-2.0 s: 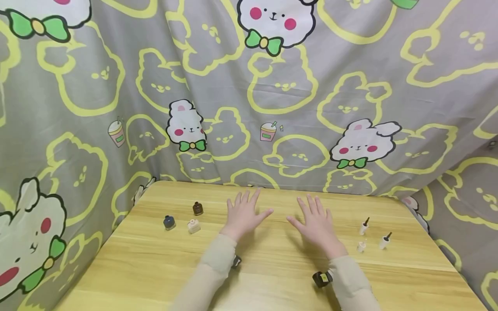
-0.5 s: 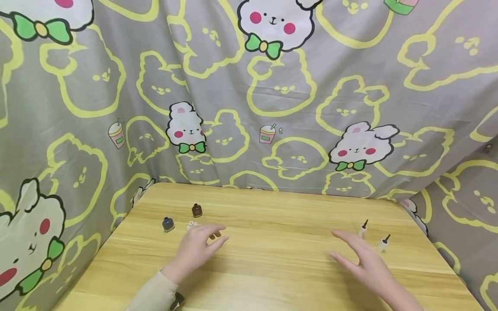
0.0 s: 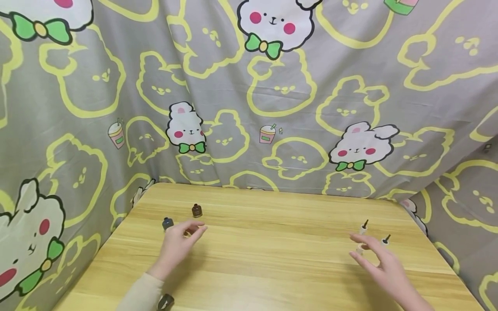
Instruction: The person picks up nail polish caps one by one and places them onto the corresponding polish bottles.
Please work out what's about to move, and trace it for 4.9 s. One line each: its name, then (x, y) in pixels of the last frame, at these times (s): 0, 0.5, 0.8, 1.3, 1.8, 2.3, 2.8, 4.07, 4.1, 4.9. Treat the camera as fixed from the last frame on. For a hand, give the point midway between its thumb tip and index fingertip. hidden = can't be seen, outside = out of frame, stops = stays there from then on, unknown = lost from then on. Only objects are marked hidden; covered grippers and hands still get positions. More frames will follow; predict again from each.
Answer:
cream nail polish bottle: (193, 228) (193, 228) (193, 228) (193, 228) (193, 228) (193, 227) (193, 228) (199, 227) (200, 226) (213, 223)
white cap with pale brush: (360, 251) (360, 251) (360, 251) (360, 251) (360, 251) (361, 248) (361, 248) (360, 246) (360, 246) (349, 242)
left hand: (205, 228) (193, 222) (189, 220) (189, 220) (191, 227) (192, 229) (191, 230) (197, 229) (197, 229) (211, 224)
right hand: (354, 247) (370, 241) (376, 239) (370, 239) (366, 243) (364, 244) (363, 248) (360, 250) (360, 250) (348, 245)

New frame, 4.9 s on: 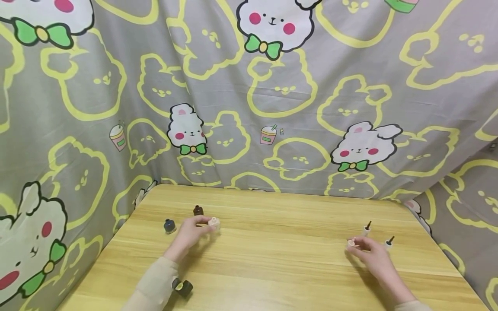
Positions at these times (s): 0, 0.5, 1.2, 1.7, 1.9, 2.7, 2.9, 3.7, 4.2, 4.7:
cream nail polish bottle: (214, 225) (222, 222) (236, 221) (244, 218) (248, 218) (264, 218) (266, 218) (277, 227) (282, 234) (283, 237)
white cap with pale brush: (351, 244) (340, 239) (326, 234) (319, 232) (316, 230) (307, 226) (306, 226) (308, 225) (307, 227) (304, 229)
left hand: (212, 225) (222, 223) (236, 223) (244, 220) (248, 220) (265, 220) (268, 221) (279, 231) (283, 238) (285, 240)
right hand: (350, 246) (339, 241) (326, 237) (319, 234) (316, 233) (307, 229) (306, 228) (306, 225) (305, 228) (302, 231)

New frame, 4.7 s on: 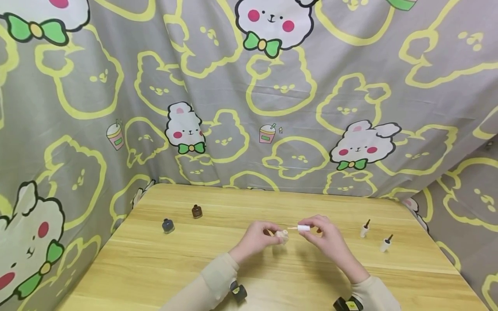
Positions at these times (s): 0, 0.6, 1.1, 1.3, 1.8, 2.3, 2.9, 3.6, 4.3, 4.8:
white cap with pale brush: (303, 228) (300, 232) (294, 238) (294, 239) (290, 230) (290, 229) (291, 232) stops
right hand: (301, 230) (298, 235) (293, 242) (292, 243) (293, 232) (295, 225) (291, 231) (295, 234) (293, 228) (291, 232)

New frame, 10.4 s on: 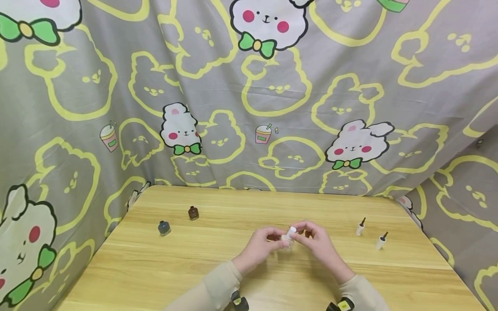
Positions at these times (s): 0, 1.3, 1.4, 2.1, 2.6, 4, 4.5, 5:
cream nail polish bottle: (286, 240) (287, 238) (287, 238) (287, 239) (287, 239) (270, 217) (261, 211) (253, 208)
white cap with pale brush: (292, 232) (291, 229) (291, 229) (292, 231) (292, 231) (274, 209) (264, 203) (255, 200)
left hand: (289, 242) (289, 238) (289, 237) (290, 239) (290, 240) (272, 216) (261, 209) (254, 207)
right hand: (292, 233) (291, 228) (292, 228) (292, 232) (292, 232) (314, 216) (322, 213) (334, 223)

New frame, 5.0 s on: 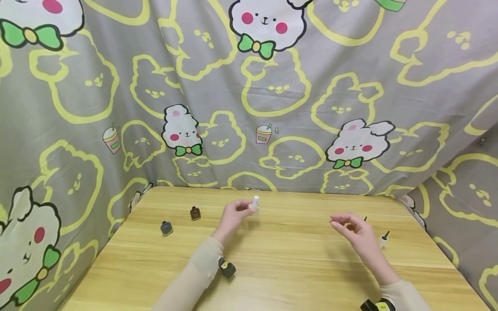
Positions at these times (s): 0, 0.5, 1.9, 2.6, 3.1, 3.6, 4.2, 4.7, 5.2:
left hand: (255, 207) (252, 205) (248, 205) (249, 203) (246, 202) (243, 201) (234, 209) (221, 217) (204, 225)
right hand: (335, 223) (347, 231) (395, 246) (415, 243) (413, 241) (399, 240) (387, 244) stops

